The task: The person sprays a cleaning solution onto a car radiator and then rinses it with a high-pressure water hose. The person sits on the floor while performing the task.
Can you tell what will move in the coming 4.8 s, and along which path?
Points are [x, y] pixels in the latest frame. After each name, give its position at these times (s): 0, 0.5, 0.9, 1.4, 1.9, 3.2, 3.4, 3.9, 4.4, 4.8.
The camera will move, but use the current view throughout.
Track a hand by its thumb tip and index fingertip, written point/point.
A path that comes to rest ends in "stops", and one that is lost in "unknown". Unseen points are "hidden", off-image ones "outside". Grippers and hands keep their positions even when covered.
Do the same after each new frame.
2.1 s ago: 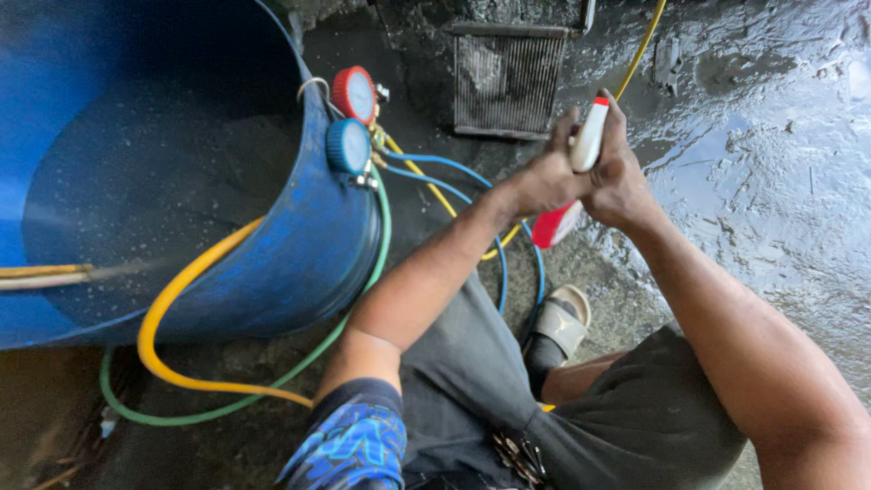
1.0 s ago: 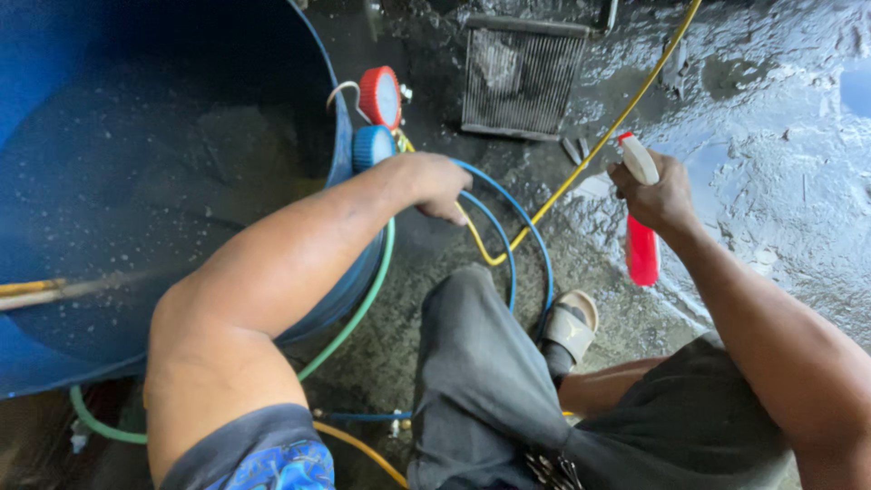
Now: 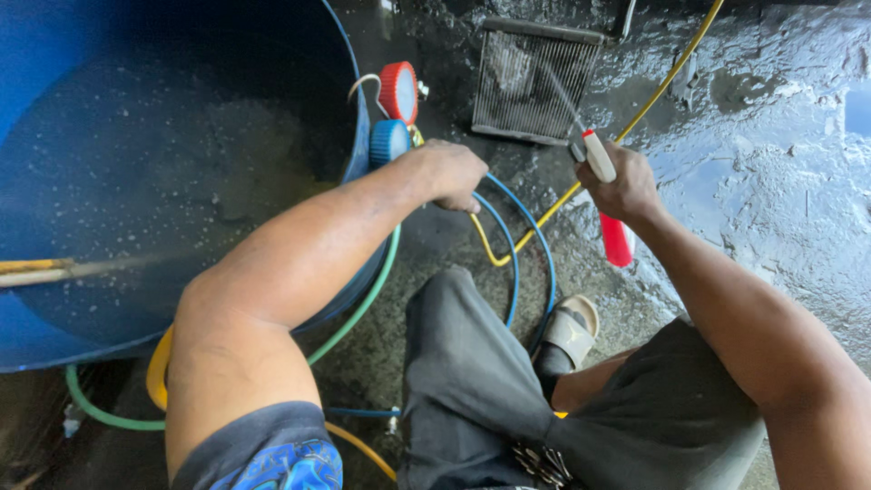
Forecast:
red spray bottle with white trigger: [610, 201] [609, 201] [617, 201] [626, 206] [634, 201] [617, 190] [606, 194] [595, 202] [604, 217] [616, 214]
left hand: [472, 214]/[461, 190] [473, 213]/[461, 189] [471, 214]/[461, 191] [463, 217]/[453, 193] [458, 219]/[450, 196] [457, 224]/[451, 205] stops
right hand: [582, 166]/[596, 165] [581, 169]/[595, 163] [584, 169]/[598, 165] [596, 164]/[610, 162] [607, 164]/[621, 155] [592, 154]/[597, 156] [569, 166]/[580, 161] [554, 172]/[570, 171] [556, 187]/[562, 177] [573, 183]/[585, 176]

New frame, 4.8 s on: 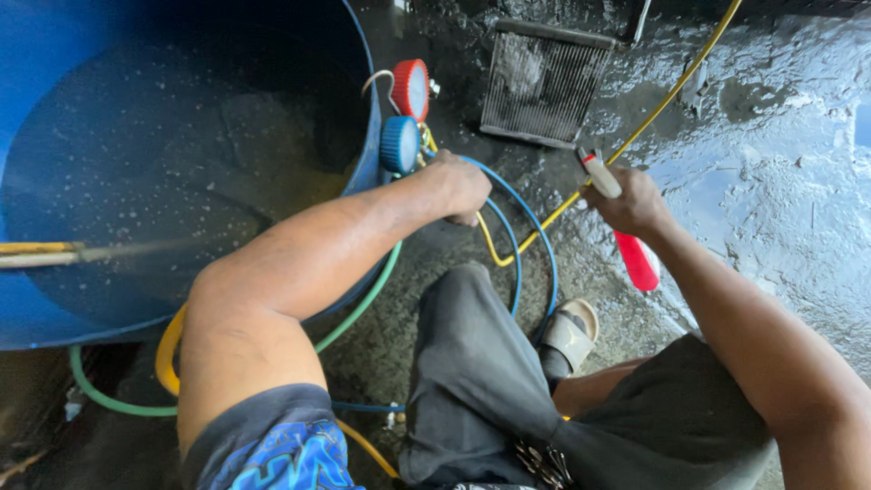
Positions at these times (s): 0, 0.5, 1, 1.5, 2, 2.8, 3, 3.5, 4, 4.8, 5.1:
red spray bottle with white trigger: [625, 229] [660, 222] [667, 230] [673, 232] [666, 242] [531, 197] [487, 199] [399, 132] [624, 156] [700, 205] [702, 191]
small finned metal radiator: [546, 84] [546, 84] [546, 84] [546, 84] [546, 84] [546, 84] [546, 84] [546, 84] [546, 84] [546, 84] [596, 80]
thin yellow gauge hose: [619, 152] [619, 152] [619, 152] [619, 152] [619, 152] [619, 152] [619, 152] [619, 152] [619, 152] [619, 152] [669, 140]
left hand: [470, 227]/[465, 205] [469, 229]/[463, 210] [468, 228]/[464, 209] [464, 226]/[460, 208] [464, 224]/[460, 205] [549, 210]/[547, 183] [505, 207]/[506, 197] [419, 94]/[409, 89] [645, 157]/[622, 145] unknown
right hand: [585, 195]/[597, 189] [627, 181]/[638, 185] [637, 188]/[646, 196] [644, 188]/[658, 192] [641, 198]/[649, 202] [508, 201]/[543, 165] [498, 221]/[520, 177] [513, 197]/[530, 139] [619, 152]/[658, 105] [700, 157]/[714, 158] [697, 161]/[727, 148]

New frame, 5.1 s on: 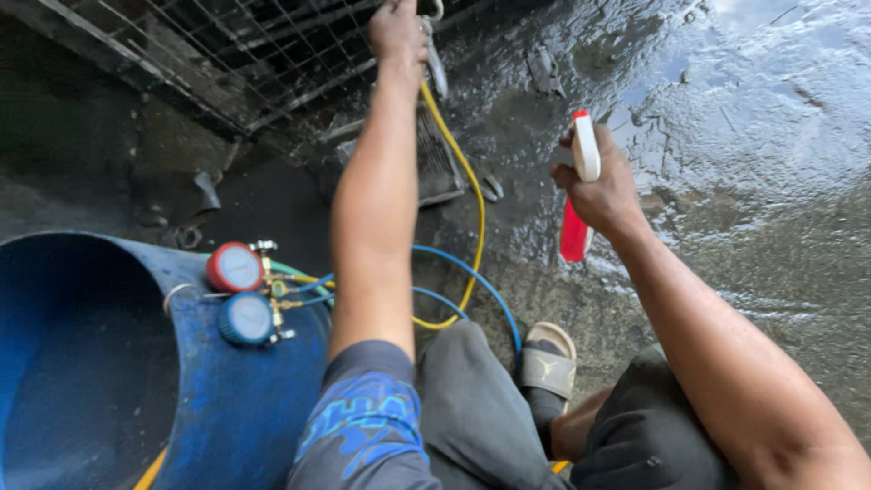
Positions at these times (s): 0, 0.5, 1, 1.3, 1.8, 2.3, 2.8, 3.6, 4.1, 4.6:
red spray bottle with white trigger: [580, 191] [568, 258] [512, 295] [496, 292] [401, 313] [366, 279] [463, 269] [528, 240] [527, 252] [518, 268]
small finned metal radiator: [425, 157] [433, 183] [411, 247] [404, 255] [353, 229] [322, 265] [352, 197] [410, 178] [413, 185] [413, 188]
thin yellow gauge hose: [482, 218] [407, 282] [359, 351] [342, 355] [283, 357] [350, 332] [363, 304] [371, 280] [343, 293] [340, 298]
left hand: outside/[415, 6] [331, 162]/[342, 169] [300, 271]/[306, 270] [268, 272]/[273, 272] [196, 300]/[177, 287] [277, 248]/[253, 261] [220, 199]/[201, 211] [280, 233]/[256, 218] [299, 231]/[272, 207] [308, 224]/[275, 200]
right hand: [555, 170]/[574, 140] [523, 233]/[526, 220] [473, 294]/[452, 261] [476, 294]/[439, 267] [363, 339]/[345, 306] [306, 281]/[308, 238] [401, 242]/[417, 226] [476, 219]/[485, 211] [480, 233]/[493, 227] [473, 256]/[488, 252]

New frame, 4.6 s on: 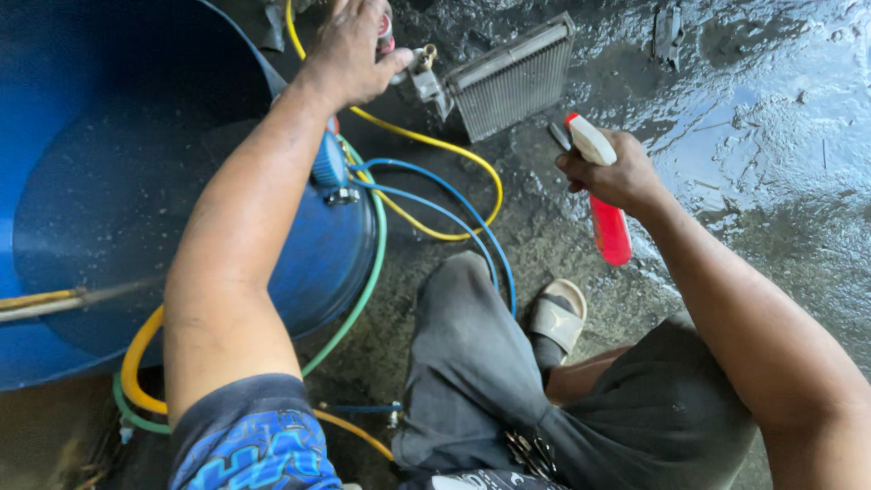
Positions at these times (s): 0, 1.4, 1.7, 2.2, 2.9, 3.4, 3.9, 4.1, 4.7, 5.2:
red spray bottle with white trigger: [602, 193] [608, 194] [621, 186] [615, 188] [645, 222] [622, 256] [603, 261] [610, 259] [610, 252] [594, 270]
thin yellow gauge hose: [429, 140] [430, 148] [432, 149] [432, 149] [440, 159] [448, 150] [443, 156] [446, 157] stops
left hand: [407, 58]/[385, 12] [409, 63]/[388, 8] [409, 63]/[389, 10] [399, 55]/[381, 7] [390, 53]/[369, 8] [389, 35]/[372, 30] [378, 38]/[374, 31] [384, 39]/[368, 30] [382, 41]/[366, 15] [381, 50]/outside
right hand: [561, 164]/[576, 167] [565, 167]/[588, 162] [582, 158]/[600, 156] [577, 160]/[592, 161] [605, 191]/[617, 189] [594, 232]/[608, 233] [578, 239]/[585, 237] [580, 236]/[591, 232] [584, 227]/[600, 227] [572, 245]/[583, 245]

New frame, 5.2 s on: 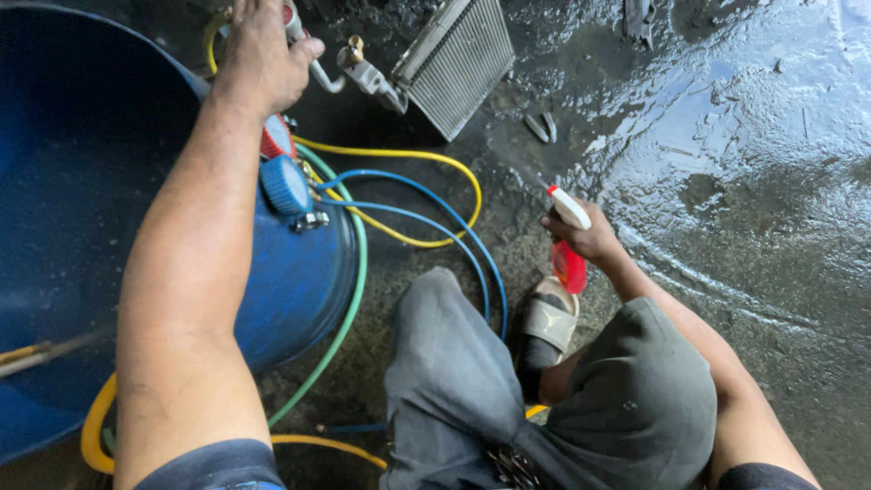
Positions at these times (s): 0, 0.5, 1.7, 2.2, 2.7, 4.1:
red spray bottle with white trigger: [569, 242] [566, 234] [594, 244] [607, 265] [601, 240] hidden
small finned metal radiator: [456, 65] [455, 66] [423, 113] [454, 89] [487, 63] hidden
thin yellow gauge hose: [406, 152] [400, 153] [403, 170] [444, 181] [493, 194] outside
left hand: [313, 47]/outside [316, 48]/[287, 6] [463, 49]/[442, 11] unknown
right hand: [544, 220]/[555, 219] [547, 223]/[551, 216] [574, 234]/[576, 222] [584, 242]/[599, 243] [580, 218]/[595, 209] unknown

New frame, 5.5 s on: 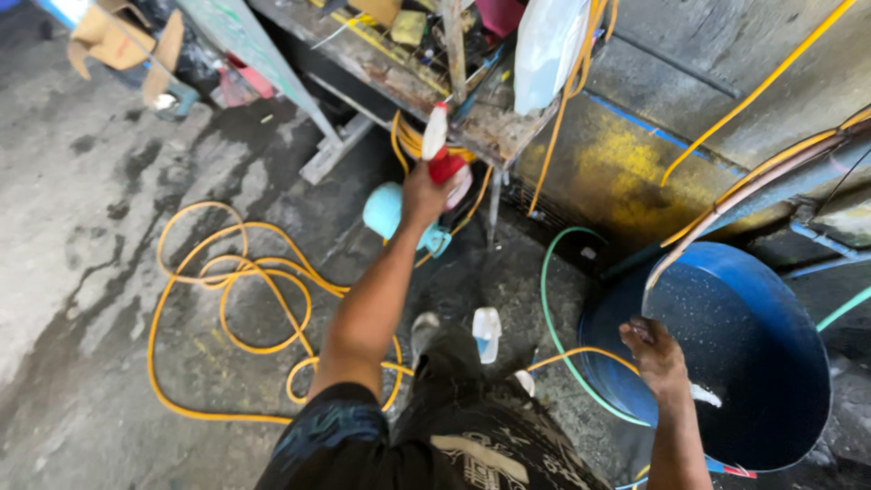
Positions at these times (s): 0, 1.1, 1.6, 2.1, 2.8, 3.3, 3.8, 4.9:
red spray bottle with white trigger: [444, 161] [496, 124] [496, 124] [496, 124] [496, 124] [496, 124] [496, 124] hidden
orange water hose with nozzle: [578, 351] [578, 351] [578, 351] [578, 351] [578, 351] [713, 372] outside outside
left hand: [461, 177]/[439, 156] [567, 262]/[570, 236] [706, 432]/[716, 422] [736, 461]/[735, 444] [750, 435]/[742, 434] [707, 402]/[722, 393] outside outside
right hand: [623, 333]/[631, 325] [656, 464]/[670, 481] outside outside outside outside outside/[754, 479] outside

